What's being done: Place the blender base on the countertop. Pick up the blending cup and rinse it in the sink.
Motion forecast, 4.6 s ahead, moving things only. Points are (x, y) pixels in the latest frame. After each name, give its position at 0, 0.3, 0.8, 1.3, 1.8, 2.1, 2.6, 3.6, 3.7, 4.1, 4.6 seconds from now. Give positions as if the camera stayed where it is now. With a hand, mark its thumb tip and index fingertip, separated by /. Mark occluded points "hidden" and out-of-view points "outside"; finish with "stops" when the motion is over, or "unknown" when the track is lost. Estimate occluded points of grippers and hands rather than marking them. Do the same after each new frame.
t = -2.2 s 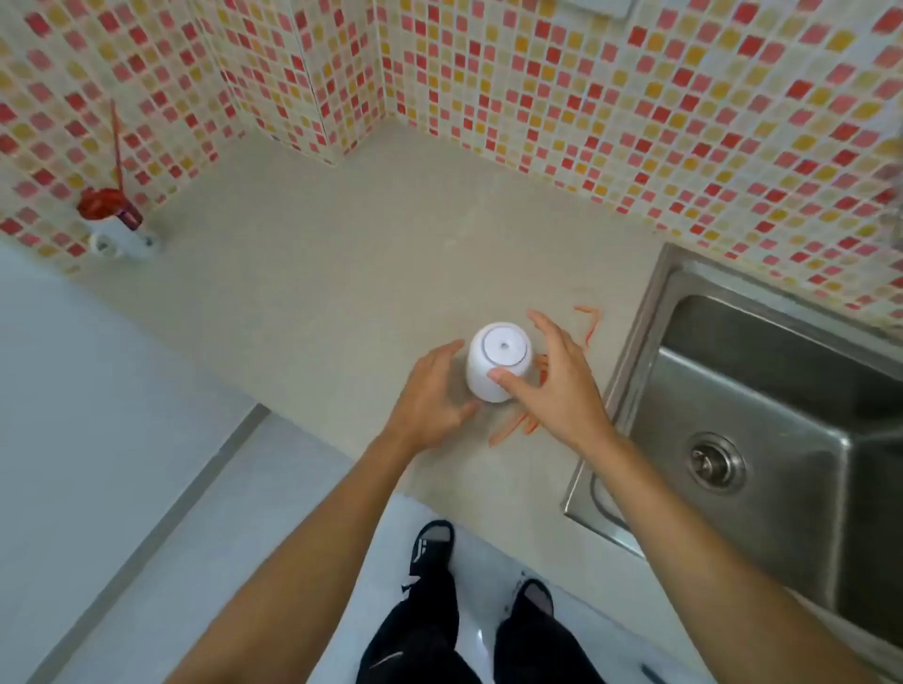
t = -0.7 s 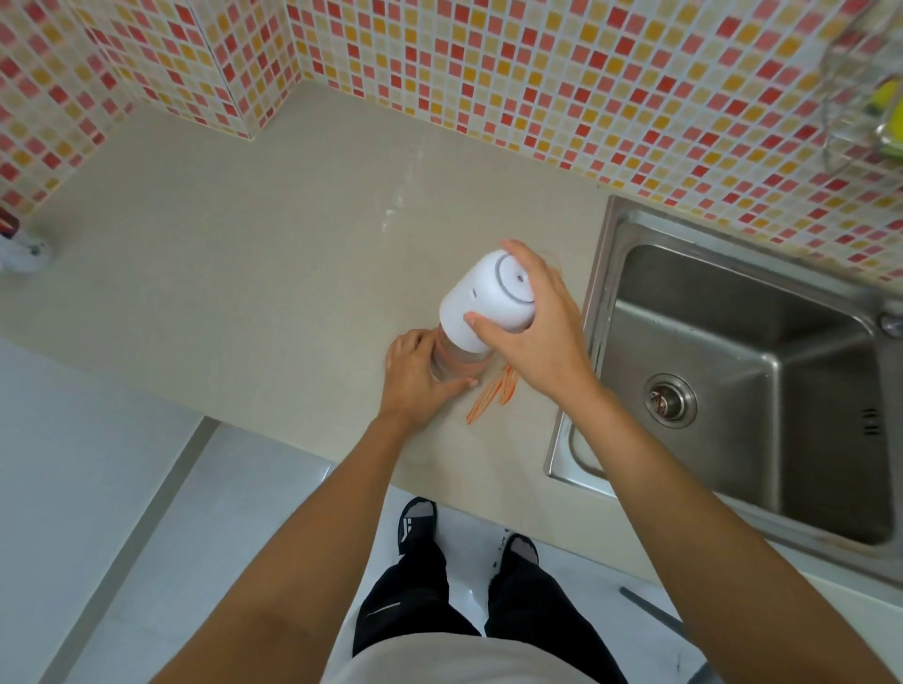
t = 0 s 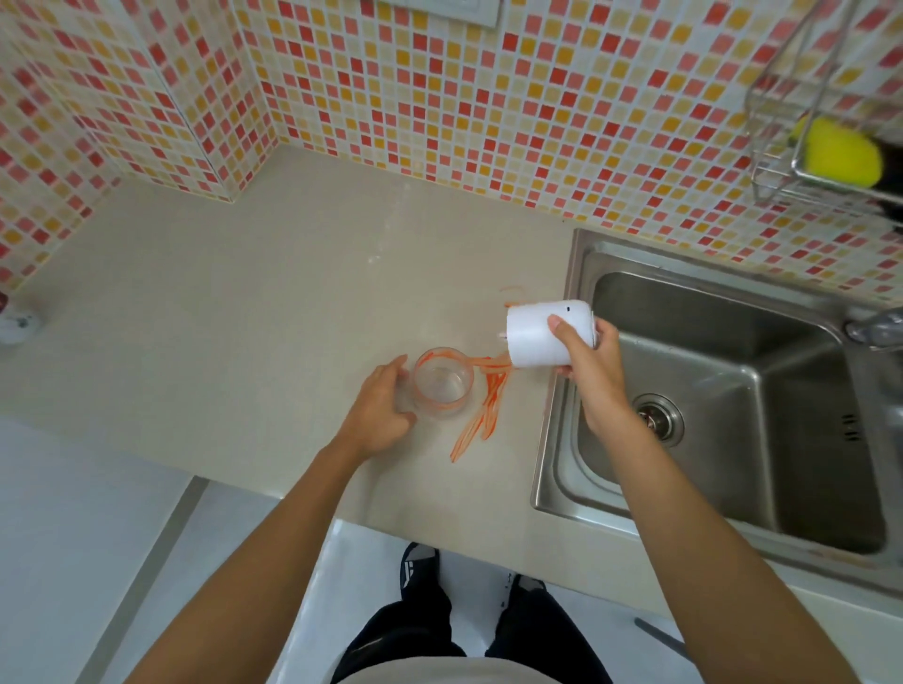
white blender base: (547, 333) (569, 303) (564, 254) (538, 242) stops
clear blending cup: (442, 381) (442, 381) (442, 381) (442, 381) (442, 381) (442, 381) (449, 381) (661, 439) (663, 438) (663, 441) (670, 426)
left hand: (406, 414)/(402, 358) (394, 334)/(388, 299) (431, 298)/(431, 274) (428, 303)/(423, 291) (394, 331)/(398, 310) (406, 413)/(404, 362) (476, 410)/(444, 358) (657, 471)/(658, 415) (658, 471)/(665, 418) (639, 466)/(669, 419) (639, 444)/(681, 416)
right hand: (552, 321)/(580, 312) (586, 297)/(595, 299) (541, 269)/(568, 251) (513, 265)/(551, 237) (547, 304)/(586, 268) (558, 369)/(589, 343) (612, 468)/(636, 439) (754, 528)/(756, 520) (750, 530)/(754, 525) (755, 527)/(756, 516) (762, 527)/(759, 508)

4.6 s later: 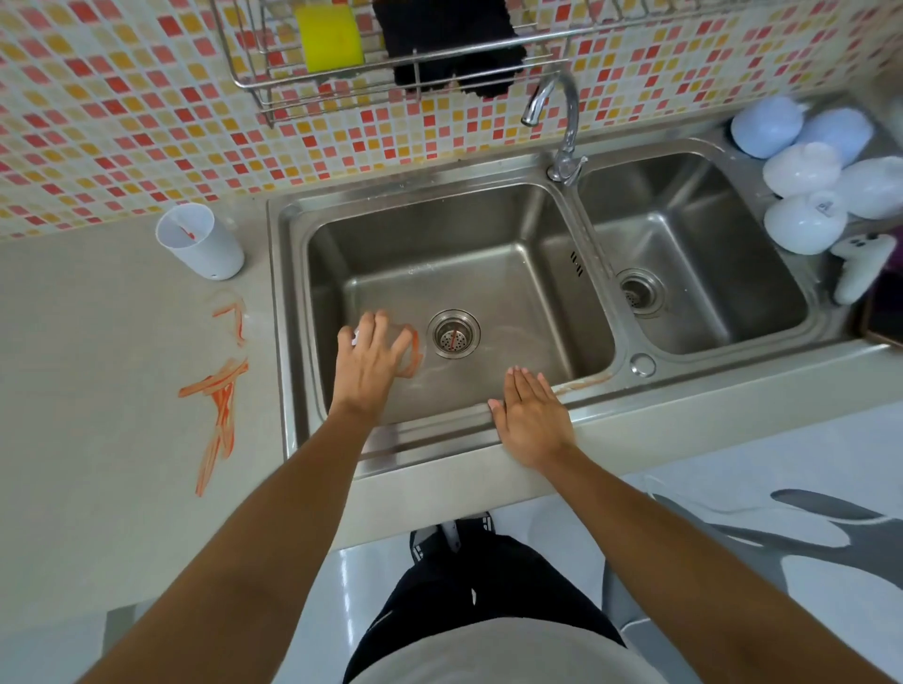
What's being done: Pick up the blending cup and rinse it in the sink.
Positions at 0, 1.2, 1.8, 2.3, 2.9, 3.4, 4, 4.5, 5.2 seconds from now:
clear blending cup: (395, 353) (513, 188) (523, 179) (524, 185) (517, 195) (524, 202) (510, 204) (496, 249) (445, 325)
chrome faucet handle: (570, 169) (561, 168) (552, 177) (557, 173) (569, 165) stops
left hand: (375, 383)/(393, 340) (542, 206)/(502, 165) (554, 199)/(507, 159) (556, 207)/(510, 171) (549, 214)/(501, 180) (552, 222)/(507, 188) (542, 219)/(492, 187) (525, 267)/(480, 231) (441, 346)/(442, 301)
right hand: (498, 399)/(515, 377) (565, 178)/(557, 167) (554, 186)/(547, 175) (554, 176)/(555, 178) (580, 162)/(573, 167) (571, 265)/(586, 238) (592, 282)/(588, 252) (586, 281)/(588, 239) (567, 293)/(567, 252)

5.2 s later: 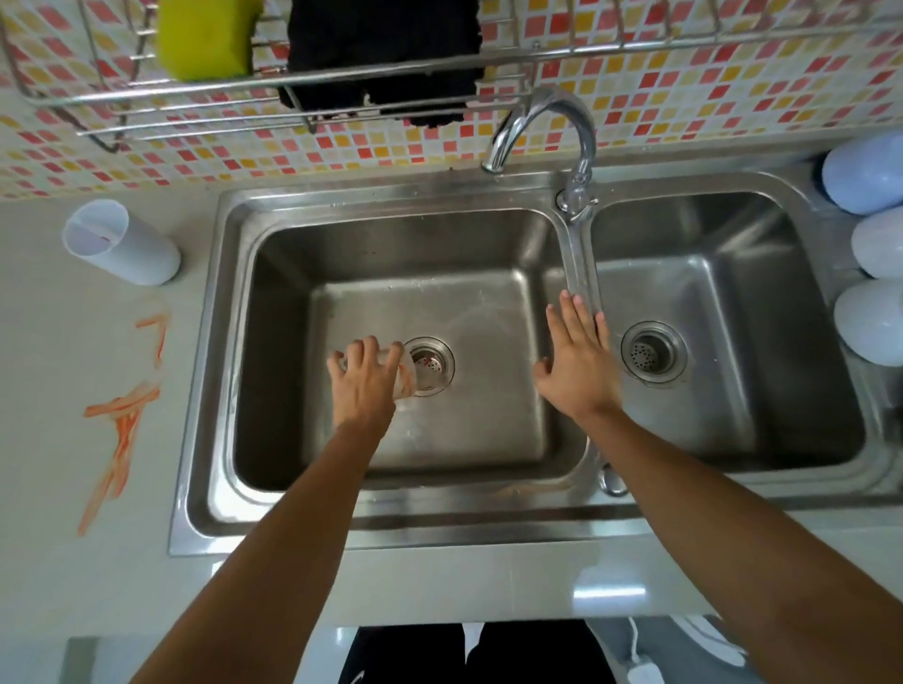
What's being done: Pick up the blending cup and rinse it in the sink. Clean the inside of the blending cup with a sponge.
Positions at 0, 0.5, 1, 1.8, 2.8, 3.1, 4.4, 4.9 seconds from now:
clear blending cup: (395, 372) (367, 372) (252, 334) (131, 262) (302, 236) (326, 224) (278, 231) (300, 245)
yellow sponge: (207, 35) (207, 35) (207, 35) outside (320, 286) (333, 258) (311, 247) (325, 272)
left hand: (384, 398)/(393, 345) (372, 385)/(358, 341) (291, 376)/(225, 300) (194, 303)/(82, 219) (313, 283)/(286, 190) (336, 274)/(312, 184) (309, 281)/(258, 183) (308, 288)/(298, 192)
right hand: (547, 360)/(558, 307) (539, 360)/(551, 305) (395, 292)/(386, 266) (120, 18)/outside (305, 302)/(285, 262) (355, 283)/(311, 259) (292, 262)/(294, 256) (348, 305)/(305, 289)

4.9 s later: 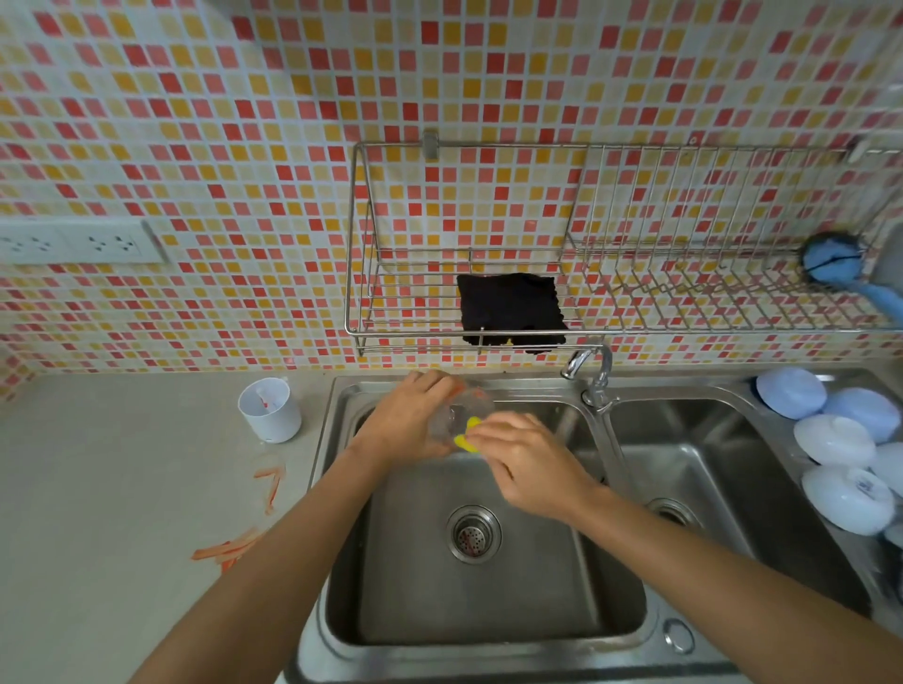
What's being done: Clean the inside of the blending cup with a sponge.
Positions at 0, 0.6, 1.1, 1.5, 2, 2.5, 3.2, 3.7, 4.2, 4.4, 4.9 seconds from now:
clear blending cup: (460, 416) (463, 411) (458, 405) (461, 408) (453, 422) (450, 398) (465, 411) (469, 414) (456, 400) (451, 404) (443, 404)
yellow sponge: (470, 434) (478, 425) (463, 420) (474, 421) (469, 435) (461, 412) (478, 426) (480, 433) (464, 417) stops
left hand: (461, 444)/(464, 385) (467, 442)/(468, 373) (478, 438)/(448, 378) (468, 442)/(465, 380) (462, 455)/(462, 392) (478, 428)/(432, 374) (470, 447)/(472, 382) (472, 448)/(475, 382) (476, 436)/(446, 366) (463, 438)/(447, 373) (445, 435)/(444, 371)
right hand: (491, 456)/(463, 444) (489, 432)/(481, 430) (476, 431)/(467, 422) (502, 444)/(475, 429) (493, 463)/(475, 450) (477, 430)/(468, 418) (512, 451)/(477, 441) (498, 454)/(483, 440) (476, 425)/(470, 423) (484, 434)/(463, 426) (500, 436)/(475, 426)

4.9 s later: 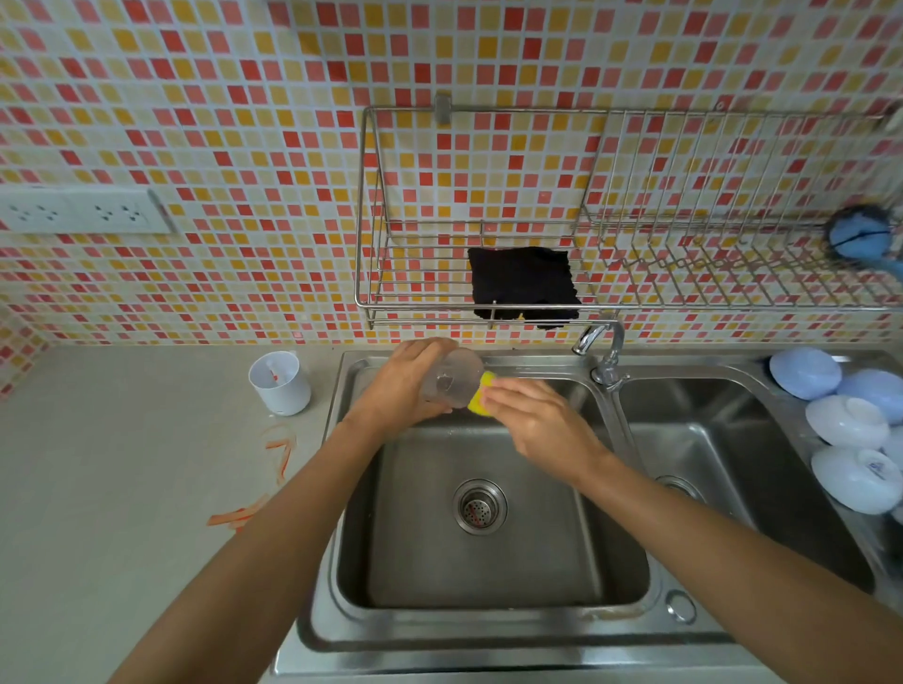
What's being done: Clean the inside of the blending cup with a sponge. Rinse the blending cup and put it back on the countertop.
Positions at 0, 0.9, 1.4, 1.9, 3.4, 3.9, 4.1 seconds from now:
clear blending cup: (453, 378) (475, 392) (476, 384) (467, 387) (397, 404) (422, 397) (459, 408)
yellow sponge: (481, 394) (491, 386) (489, 401) (486, 387) (418, 271) (434, 272) (434, 272)
left hand: (455, 408)/(455, 345) (477, 421)/(487, 356) (484, 422)/(479, 349) (470, 419)/(479, 351) (412, 440)/(391, 376) (435, 432)/(418, 369) (478, 444)/(459, 384)
right hand: (510, 410)/(485, 400) (519, 409)/(498, 398) (503, 403)/(498, 402) (512, 410)/(488, 396) (422, 261)/(418, 270) (433, 296)/(444, 255) (569, 370)/(573, 356)

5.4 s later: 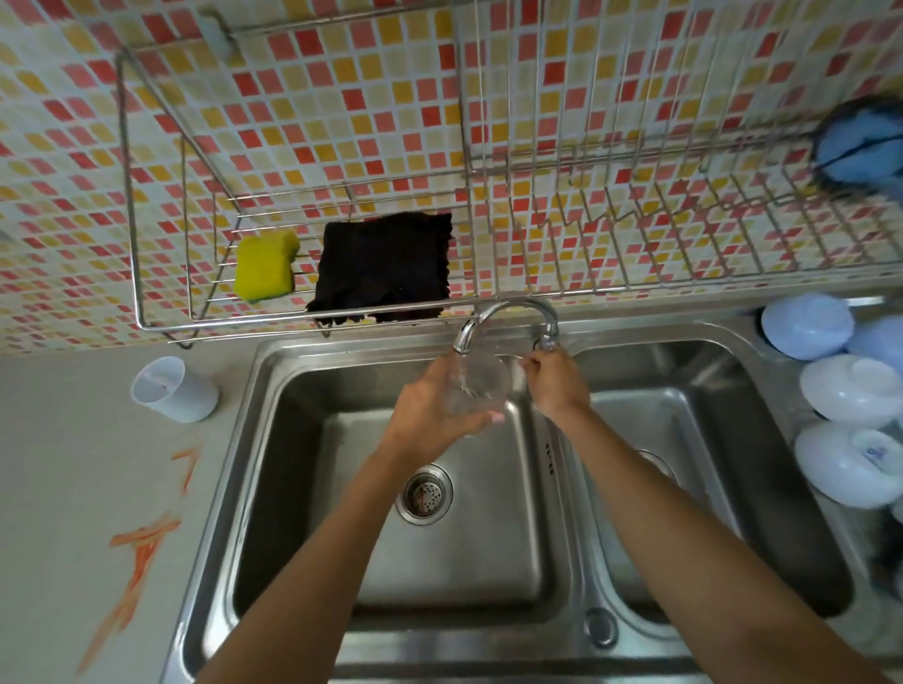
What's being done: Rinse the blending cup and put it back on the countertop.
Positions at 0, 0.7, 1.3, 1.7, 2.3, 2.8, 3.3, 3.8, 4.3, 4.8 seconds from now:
clear blending cup: (478, 385) (466, 381) (450, 393) (455, 408) (448, 440) (408, 439) (386, 442) (339, 459) (284, 459) (180, 421)
left hand: (497, 414)/(465, 374) (493, 413)/(463, 358) (472, 426)/(444, 371) (482, 421)/(451, 389) (447, 470)/(436, 412) (396, 473)/(423, 430) (382, 471)/(422, 445) (340, 490)/(382, 457) (282, 507)/(309, 454) (197, 437)/(176, 386)
right hand: (523, 358)/(526, 365) (530, 354)/(529, 364) (529, 355)/(527, 361) (567, 365)/(548, 355) (555, 479)/(553, 437) (561, 486)/(551, 437) (532, 476)/(548, 430) (494, 489)/(517, 436) (390, 491)/(423, 444) (329, 456)/(333, 443)

